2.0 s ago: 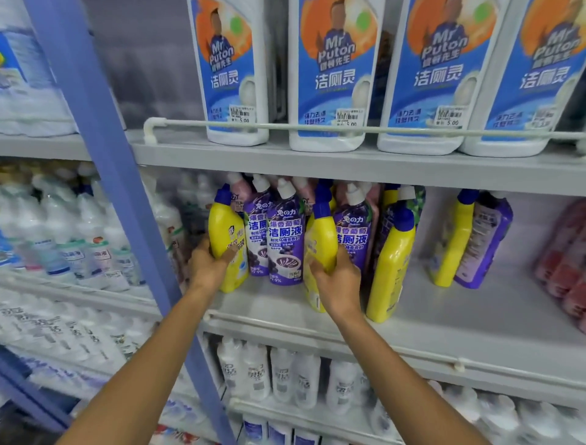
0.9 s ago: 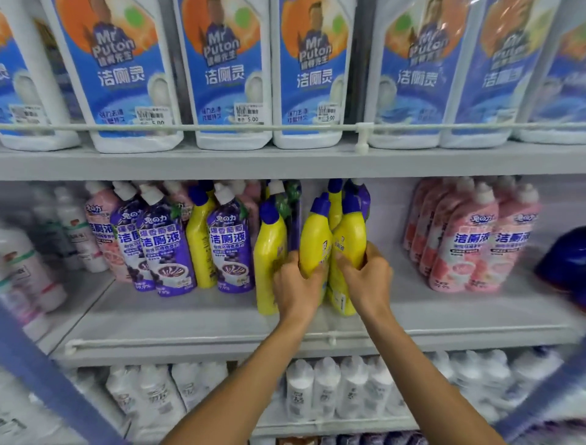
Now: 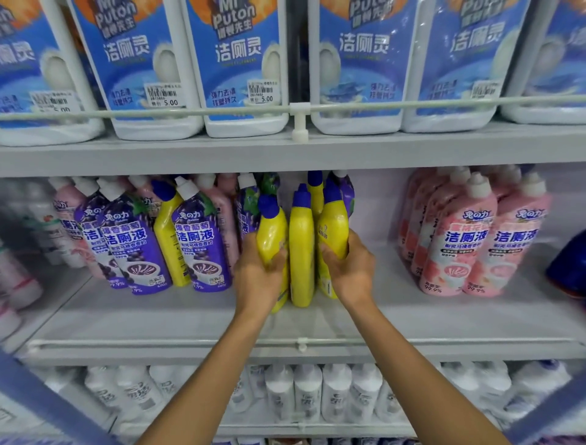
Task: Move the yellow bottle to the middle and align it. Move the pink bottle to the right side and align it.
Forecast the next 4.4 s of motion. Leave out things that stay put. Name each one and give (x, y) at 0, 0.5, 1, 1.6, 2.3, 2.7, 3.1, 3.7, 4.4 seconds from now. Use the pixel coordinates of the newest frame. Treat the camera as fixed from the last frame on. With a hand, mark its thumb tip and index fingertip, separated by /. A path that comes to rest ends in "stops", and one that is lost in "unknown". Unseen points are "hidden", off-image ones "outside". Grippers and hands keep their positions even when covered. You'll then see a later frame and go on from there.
yellow bottle with blue cap: (332, 239) (348, 234) (346, 233) (351, 233) stops
yellow bottle with blue cap: (272, 248) (296, 237) (302, 235) stops
purple bottle with white cap: (248, 211) (248, 211) (267, 230) (271, 217) stops
purple bottle with white cap: (200, 237) (200, 237) (200, 237) (200, 237) (204, 243) (153, 260) (113, 260) (120, 257) (142, 252)
pink bottle with white cap: (218, 216) (218, 216) (218, 216) (218, 216) (218, 216) (218, 216) (218, 216) (225, 241) (260, 258)
left hand: (283, 249)/(266, 241) (303, 230)/(287, 224) (277, 226)/(261, 216) (269, 222)/(262, 211) (226, 230)/(194, 212) (172, 239)/(134, 226) (132, 238)/(89, 224) (133, 261)/(103, 253) (162, 224)/(117, 204)
right hand: (323, 241)/(333, 234) (338, 236)/(351, 226) (339, 236)/(352, 228) (342, 235)/(355, 229) (340, 236)/(356, 230) (337, 218)/(363, 195) (214, 191)/(217, 183) (209, 234)/(238, 213) (240, 263)/(261, 245)

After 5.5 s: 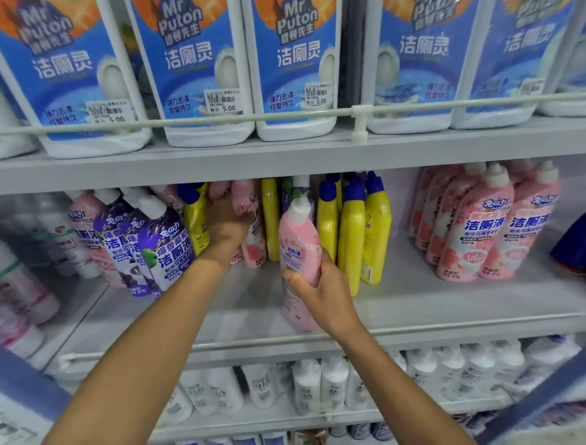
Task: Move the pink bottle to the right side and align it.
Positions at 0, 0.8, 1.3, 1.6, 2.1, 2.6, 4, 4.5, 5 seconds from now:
pink bottle with white cap: (300, 264) (306, 259) (476, 247) (544, 248) (547, 248) (563, 246) (548, 239) (553, 237) (575, 239)
pink bottle with white cap: (249, 222) (256, 259) (423, 244) (479, 248) (486, 243) (497, 243) (503, 239) (508, 240) (508, 241)
left hand: (250, 212)/(243, 207) (266, 284)/(258, 269) (419, 280)/(413, 255) (474, 281)/(471, 260) (485, 273)/(472, 252) (494, 268)/(477, 248) (518, 247)/(473, 225) (515, 248)/(475, 227) (479, 270)/(440, 250)
right hand: (287, 270)/(298, 249) (293, 267)/(304, 252) (464, 256)/(465, 242) (534, 254)/(538, 241) (551, 266)/(557, 231) (533, 256)/(575, 234) (543, 236)/(554, 210) (553, 244)/(550, 226) (584, 274)/(576, 253)

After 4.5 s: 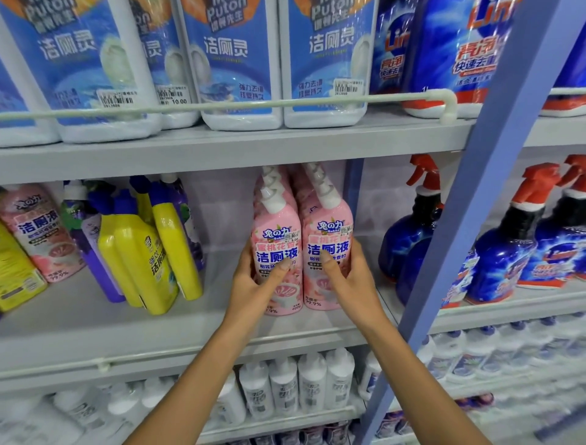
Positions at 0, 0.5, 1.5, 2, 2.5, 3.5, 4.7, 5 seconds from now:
pink bottle with white cap: (41, 232) (41, 232) (41, 233) (69, 235) (96, 264) (98, 256) stops
left hand: (289, 262)/(268, 240) (229, 288)/(221, 265) outside outside (18, 256)/(11, 253) outside outside outside
right hand: (324, 257)/(331, 238) (312, 290)/(334, 267) outside outside/(27, 212) (4, 253)/(34, 242) (14, 246)/(46, 225) (14, 248)/(51, 231) (19, 260)/(51, 250)

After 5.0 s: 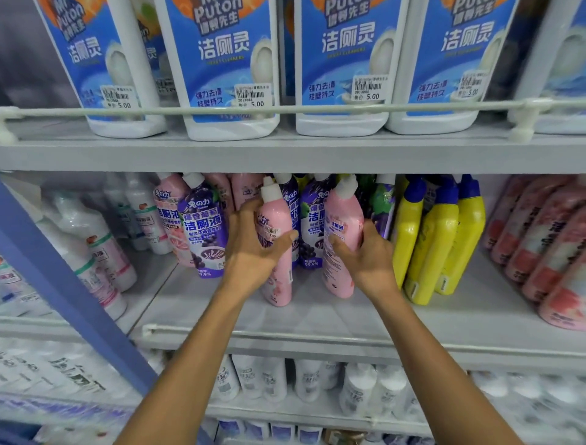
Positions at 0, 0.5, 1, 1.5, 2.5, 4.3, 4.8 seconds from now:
pink bottle with white cap: (342, 239) (361, 261) (374, 263) (509, 275) outside hidden hidden
pink bottle with white cap: (275, 243) (305, 258) (328, 263) (438, 266) outside hidden hidden
left hand: (296, 236)/(262, 204) (331, 259)/(304, 231) (342, 295)/(322, 252) (465, 297)/(411, 253) outside unknown
right hand: (333, 237)/(349, 230) (347, 270)/(362, 242) (352, 276)/(383, 245) (476, 273)/(540, 253) outside unknown

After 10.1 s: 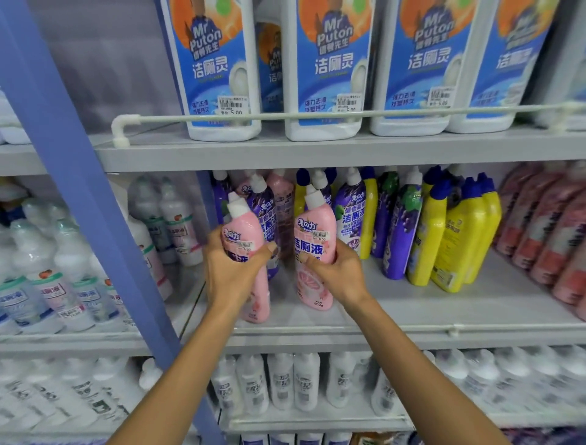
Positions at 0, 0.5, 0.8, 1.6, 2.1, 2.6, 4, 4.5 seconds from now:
pink bottle with white cap: (314, 250) (459, 261) (538, 254) (570, 248) (516, 219) (498, 212) (561, 187) (561, 187)
pink bottle with white cap: (246, 259) (407, 259) (486, 256) (494, 258) (480, 259) (484, 259) (515, 223) (511, 222)
left hand: (273, 246)/(236, 229) (452, 255)/(402, 232) (549, 259)/(483, 230) (525, 272)/(499, 247) (510, 275)/(487, 251) (521, 278)/(490, 260) (553, 219)/(522, 207) (553, 217)/(507, 211)
right hand: (302, 258)/(313, 246) (447, 270)/(454, 256) (531, 261)/(525, 249) (564, 261)/(574, 242) (501, 240)/(515, 238) (497, 232)/(500, 234) (559, 251)/(538, 242) (562, 246)/(549, 239)

